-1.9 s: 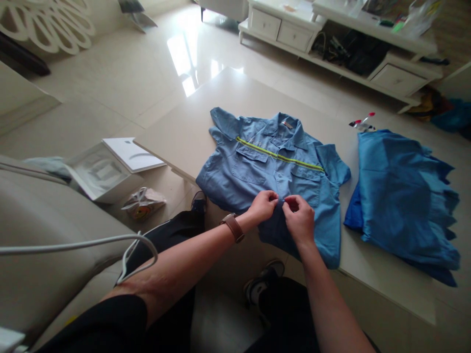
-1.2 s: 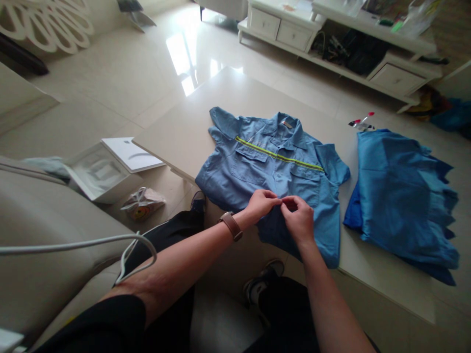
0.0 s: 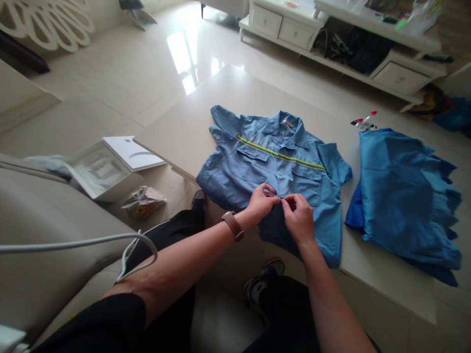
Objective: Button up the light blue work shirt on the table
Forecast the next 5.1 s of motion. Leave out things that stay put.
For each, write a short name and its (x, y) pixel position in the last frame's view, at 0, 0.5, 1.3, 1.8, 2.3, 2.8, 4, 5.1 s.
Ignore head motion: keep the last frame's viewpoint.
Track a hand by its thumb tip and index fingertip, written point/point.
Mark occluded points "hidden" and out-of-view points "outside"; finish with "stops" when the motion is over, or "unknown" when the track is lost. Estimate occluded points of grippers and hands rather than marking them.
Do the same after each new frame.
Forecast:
left hand: (279, 202)/(274, 193) (281, 208)/(276, 197) (289, 206)/(282, 208) (288, 203)/(281, 206) (290, 203)/(283, 205) (290, 199)/(282, 204) (291, 193)/(284, 199) (282, 219)/(276, 219)

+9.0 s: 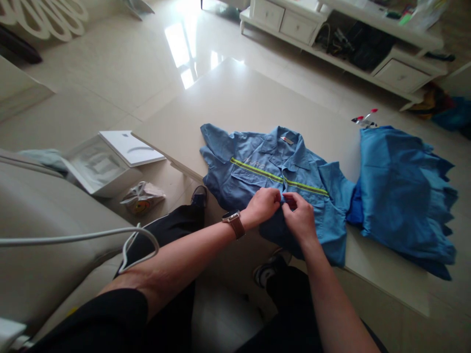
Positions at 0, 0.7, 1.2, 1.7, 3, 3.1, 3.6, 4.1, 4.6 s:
left hand: (276, 202)/(280, 204) (276, 203)/(282, 204) (281, 202)/(280, 204) (278, 201)/(278, 201) (280, 208)/(279, 196) (281, 208)/(279, 196) (282, 208)/(280, 197) (282, 209)/(281, 196) (278, 212)/(281, 208)
right hand: (285, 204)/(280, 197) (285, 205)/(280, 197) (284, 204)/(278, 198) (283, 203)/(280, 196) (285, 202)/(287, 198) (285, 202)/(287, 198) (284, 199)/(292, 198) (286, 200)/(293, 198) (281, 196)/(289, 196)

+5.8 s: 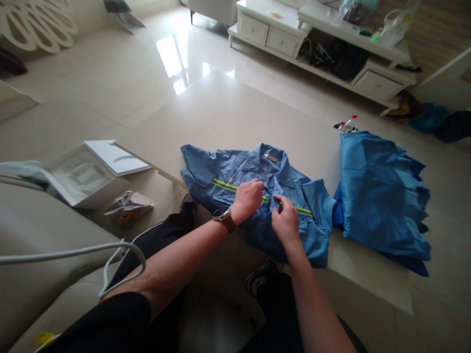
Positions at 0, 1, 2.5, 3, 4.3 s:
left hand: (259, 191)/(262, 192) (265, 197)/(268, 197) (266, 198)/(269, 196) (266, 197)/(268, 197) (270, 196)/(266, 196)
right hand: (276, 208)/(271, 197) (273, 206)/(267, 195) (272, 200)/(270, 193) stops

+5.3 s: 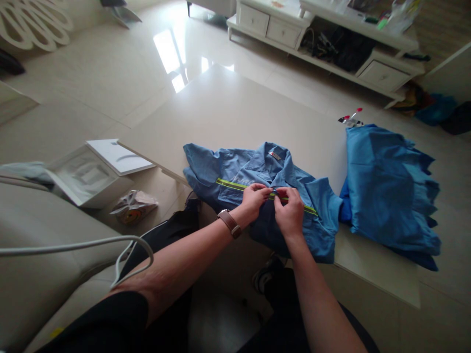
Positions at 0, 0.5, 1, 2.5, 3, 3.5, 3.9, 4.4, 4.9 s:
light blue work shirt with yellow stripe: (266, 207) (266, 206) (266, 206) (266, 208) (258, 215) (251, 196) (260, 180) (260, 175) (259, 173)
left hand: (275, 190)/(266, 188) (278, 195)/(268, 187) (277, 196)/(271, 187) (272, 194)/(273, 195) (244, 189)/(243, 172) (244, 163)/(244, 149) (253, 138)/(253, 127) (256, 126)/(256, 116) (257, 121)/(256, 111)
right hand: (278, 196)/(275, 193) (281, 192)/(279, 195) (280, 192)/(280, 195) (277, 194)/(279, 195) (277, 207)/(280, 195) (277, 179)/(280, 169) (282, 154)/(285, 147) (284, 140)/(287, 134) (285, 135)/(288, 130)

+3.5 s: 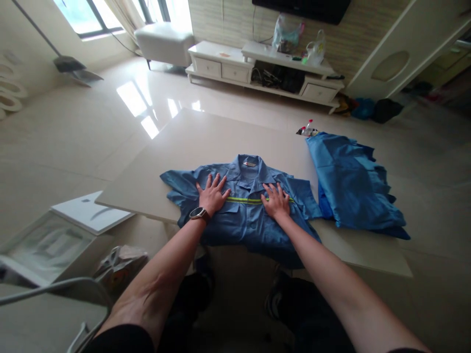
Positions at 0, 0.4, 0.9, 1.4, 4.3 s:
light blue work shirt with yellow stripe: (244, 218) (248, 199) (247, 195) (246, 193) (267, 276)
stack of blue garments: (351, 183) (351, 183) (351, 183) (351, 183) (239, 182)
left hand: (230, 189)/(227, 176) (232, 164)/(230, 155) (232, 153)/(230, 144) (231, 149)/(229, 141) (271, 205)/(272, 191)
right hand: (263, 195)/(263, 185) (261, 172)/(262, 165) (259, 160)/(260, 154) (259, 155)/(260, 150) (240, 293)/(234, 280)

